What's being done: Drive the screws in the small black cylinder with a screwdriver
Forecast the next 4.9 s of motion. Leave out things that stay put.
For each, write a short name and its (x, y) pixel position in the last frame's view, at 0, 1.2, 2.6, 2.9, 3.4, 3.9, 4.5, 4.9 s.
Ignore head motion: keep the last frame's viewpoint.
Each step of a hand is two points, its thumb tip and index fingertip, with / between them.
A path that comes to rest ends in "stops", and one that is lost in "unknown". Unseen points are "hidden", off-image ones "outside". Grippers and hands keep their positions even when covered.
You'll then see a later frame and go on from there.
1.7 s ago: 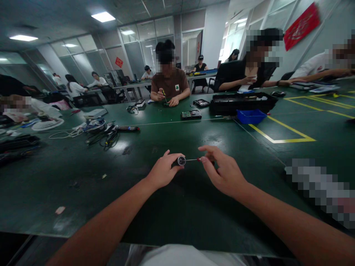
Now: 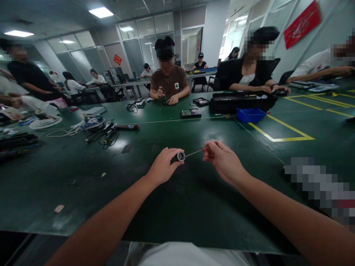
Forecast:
small screwdriver with red collar: (203, 149) (200, 154) (200, 158) (199, 156) (205, 149) (198, 156) stops
right hand: (209, 141)/(205, 146) (204, 151)/(201, 151) (204, 155)/(199, 148) (203, 154)/(200, 151) (211, 140)/(206, 145) (201, 154)/(198, 153) (202, 152)/(199, 151) (206, 153)/(199, 151)

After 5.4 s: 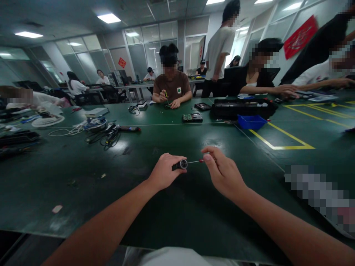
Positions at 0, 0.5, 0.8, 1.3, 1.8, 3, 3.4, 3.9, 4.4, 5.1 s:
small screwdriver with red collar: (201, 160) (200, 162) (198, 156) (199, 160) (198, 158) (202, 152) (199, 157) stops
right hand: (206, 156)/(200, 154) (201, 157)/(197, 156) (199, 152)/(196, 154) (200, 154)/(197, 152) (201, 156)/(199, 154) (206, 145)/(203, 149) (202, 153)/(198, 156) (204, 152)/(198, 145) (202, 153)/(199, 151) (202, 153)/(201, 150)

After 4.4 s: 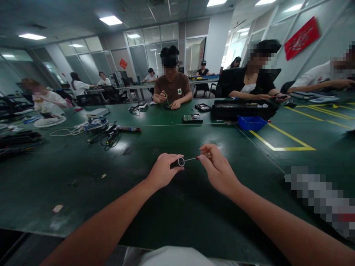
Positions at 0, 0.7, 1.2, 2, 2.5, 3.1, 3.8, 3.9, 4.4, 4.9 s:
right hand: (201, 154)/(199, 151) (202, 154)/(201, 151) (205, 148)/(202, 153) (200, 155)/(197, 157) (199, 155)/(196, 157) (200, 156)/(197, 157) (197, 158)/(194, 159) (197, 158)/(194, 159) (197, 159)/(194, 158) (199, 157)/(197, 154)

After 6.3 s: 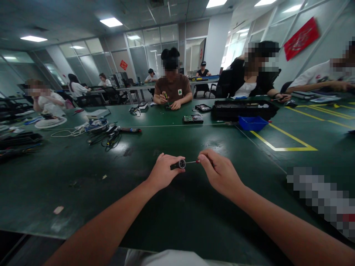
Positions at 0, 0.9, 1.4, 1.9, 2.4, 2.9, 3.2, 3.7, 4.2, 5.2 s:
small screwdriver with red collar: (199, 161) (205, 152) (201, 156) (198, 160) (200, 163) (199, 163) (199, 160) (204, 155) (202, 156) (201, 159)
right hand: (201, 157)/(198, 160) (210, 145)/(206, 149) (205, 150)/(202, 152) (200, 159)/(197, 159) (202, 160)/(195, 160) (202, 158)/(197, 156) (202, 157)/(200, 152) (209, 147)/(205, 151) (205, 150)/(202, 154) (206, 154)/(201, 154)

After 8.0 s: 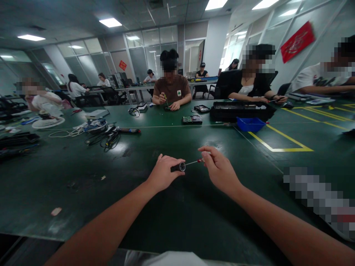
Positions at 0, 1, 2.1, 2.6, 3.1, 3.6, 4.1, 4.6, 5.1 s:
small screwdriver with red collar: (200, 160) (202, 157) (200, 161) (204, 155) (200, 157) (201, 156) (200, 157) (199, 161) (204, 157)
right hand: (204, 153)/(199, 152) (206, 149)/(203, 153) (204, 154)/(200, 155) (209, 146)/(205, 151) (204, 150)/(201, 154) (204, 152)/(200, 155) (204, 151)/(199, 155) (203, 157)/(197, 157) (207, 147)/(203, 154)

